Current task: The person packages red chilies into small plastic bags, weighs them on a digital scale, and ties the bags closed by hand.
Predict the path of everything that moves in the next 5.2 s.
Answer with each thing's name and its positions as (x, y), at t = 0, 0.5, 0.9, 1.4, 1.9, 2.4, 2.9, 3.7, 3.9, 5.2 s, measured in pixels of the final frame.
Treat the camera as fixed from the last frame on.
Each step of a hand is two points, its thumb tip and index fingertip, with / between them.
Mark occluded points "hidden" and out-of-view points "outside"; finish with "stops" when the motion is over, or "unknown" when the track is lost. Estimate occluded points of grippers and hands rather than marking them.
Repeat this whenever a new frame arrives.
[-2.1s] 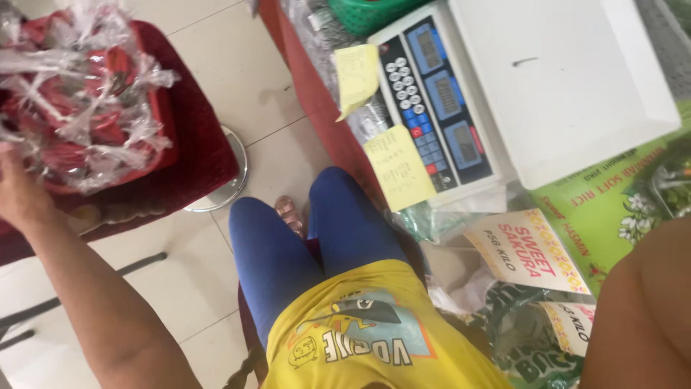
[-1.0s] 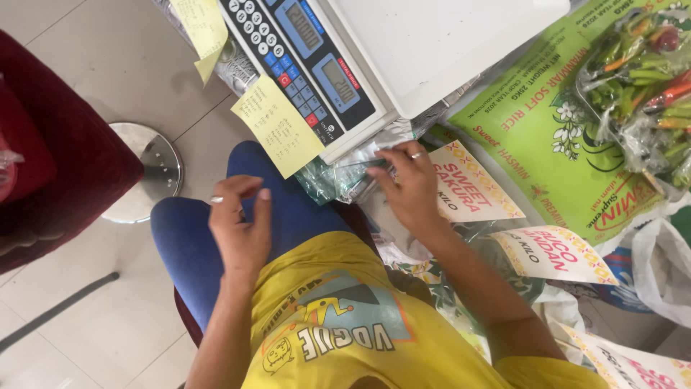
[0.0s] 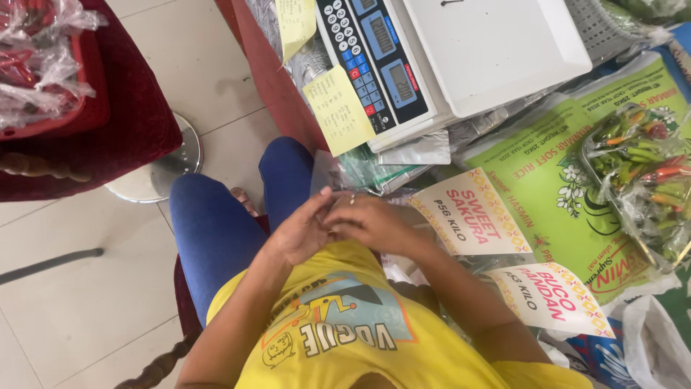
small clear plastic bag: (329, 184) (279, 229) (275, 236) (272, 216) (271, 248) (253, 238) (254, 246) (255, 242) (253, 238) (256, 225)
left hand: (323, 193)/(349, 198) (259, 208)/(268, 202) (268, 230)/(271, 221) (233, 214)/(226, 208) (269, 247)/(260, 240) outside (252, 256)/(250, 252) (265, 252)/(247, 259) (266, 253)/(250, 258) (234, 235)/(243, 253)
right hand: (336, 230)/(328, 223) (308, 243)/(308, 236) (270, 222)/(285, 217) (316, 197)/(312, 192) (271, 247)/(276, 239) (285, 232)/(288, 227) (270, 256)/(279, 246) (278, 243)/(280, 237) (271, 266)/(272, 238) (281, 224)/(272, 214)

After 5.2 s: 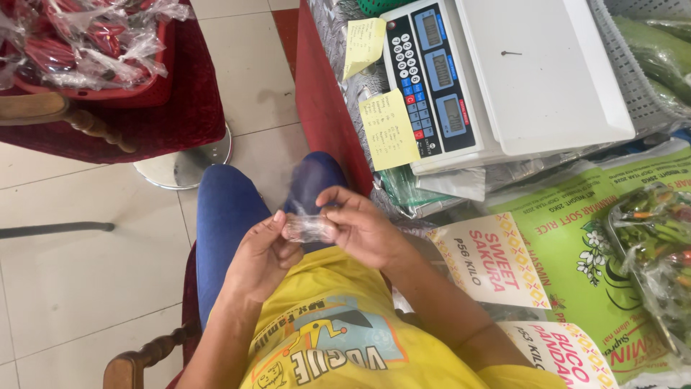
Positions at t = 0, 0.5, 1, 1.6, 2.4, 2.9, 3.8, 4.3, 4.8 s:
small clear plastic bag: (306, 211) (293, 206) (307, 213) (292, 203) (301, 213) (303, 222) (295, 198) (314, 202) (294, 199)
left hand: (282, 217)/(288, 235) (294, 214)/(281, 217) (278, 225)/(281, 233) (279, 212)/(268, 207) (325, 234)/(313, 238) (287, 231)/(291, 237) (286, 213)/(268, 223) (310, 237)/(290, 230) (310, 246)/(299, 242)
right hand: (329, 214)/(322, 204) (313, 222)/(313, 217) (326, 214)/(323, 208) (307, 223)/(310, 218) (322, 203)/(329, 199) (318, 214)/(323, 203) (313, 216)/(322, 215) (337, 222)/(352, 217) (337, 238)/(346, 228)

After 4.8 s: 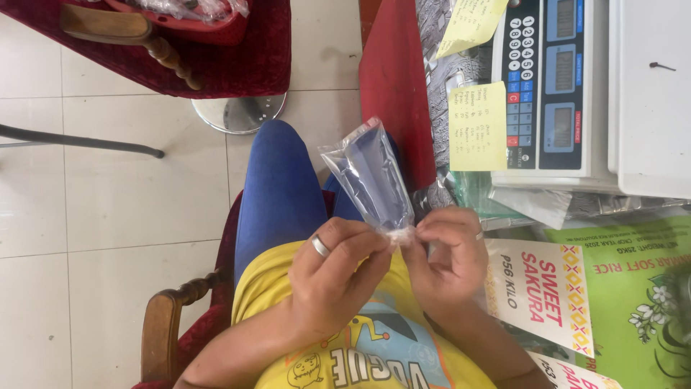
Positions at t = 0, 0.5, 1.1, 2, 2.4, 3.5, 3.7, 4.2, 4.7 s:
small clear plastic bag: (373, 184) (383, 164) (375, 184) (385, 202) (400, 184) (388, 186) (394, 173) (391, 181) (379, 177)
left hand: (384, 241)/(377, 237) (366, 222)/(364, 210) (370, 235)/(362, 206) (382, 227)/(371, 234) (389, 232)/(378, 232) (385, 234)/(373, 216) (362, 187)/(350, 181) (370, 215)/(368, 205) (375, 219)/(383, 208)
right hand: (404, 234)/(423, 229) (390, 219)/(405, 216) (392, 220)/(418, 202) (400, 238)/(419, 227) (421, 228)/(439, 211) (407, 206)/(416, 198) (398, 210)/(407, 207) (394, 206)/(406, 201) (389, 216)/(407, 203)

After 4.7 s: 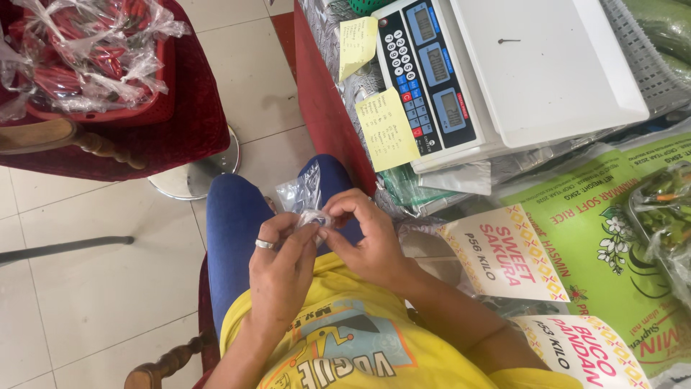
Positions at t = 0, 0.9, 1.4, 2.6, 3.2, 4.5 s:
small clear plastic bag: (303, 200) (311, 216) (326, 203) (287, 184) (292, 180) (292, 173)
small bunch of red chilies: hidden hidden hidden outside outside (504, 52)
left hand: (313, 237)/(314, 226) (318, 261)/(300, 240) (313, 184)/(326, 188) (271, 171)/(281, 172) (278, 165)/(287, 167) (276, 160)/(288, 156)
right hand: (324, 231)/(332, 215) (346, 242)/(349, 227) (359, 201)/(353, 181) outside outside outside

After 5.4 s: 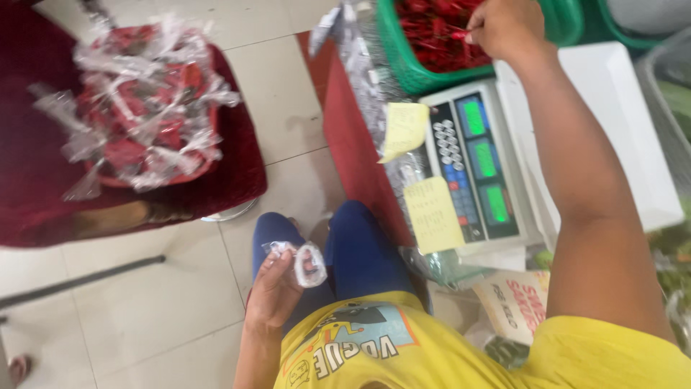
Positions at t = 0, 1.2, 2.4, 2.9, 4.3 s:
small clear plastic bag: (301, 263) (325, 263) (314, 250) (336, 287) (356, 323)
few red chilies: (462, 37) (544, 108) (567, 162) (608, 179) hidden
left hand: (287, 253)/(294, 250) (313, 252)/(321, 249) (304, 242)/(315, 237) (326, 277)/(333, 272) (348, 308)/(353, 310)
right hand: (470, 41)/(475, 34) (513, 115)/(517, 106) (568, 154)/(563, 142) (650, 249)/(664, 244) outside

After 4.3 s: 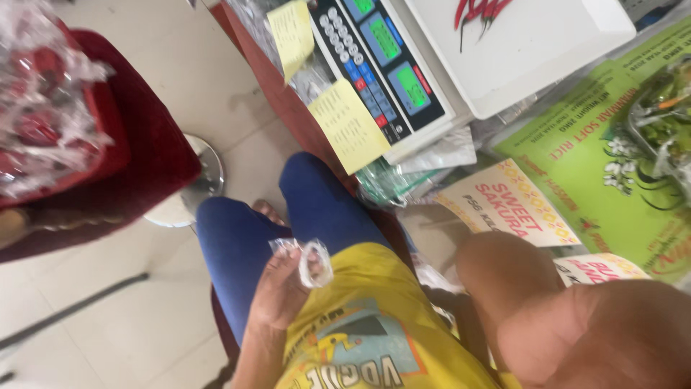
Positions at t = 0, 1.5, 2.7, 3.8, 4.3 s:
small clear plastic bag: (308, 261) (268, 238) (298, 238) (320, 202) (343, 231)
left hand: (296, 249)/(302, 249) (254, 233)/(259, 228) (286, 240)/(292, 232) (304, 209)/(312, 198) (326, 229)/(332, 226)
right hand: (495, 325)/(508, 317) outside (487, 238)/(483, 233) (472, 42)/(472, 42) (356, 236)/(353, 230)

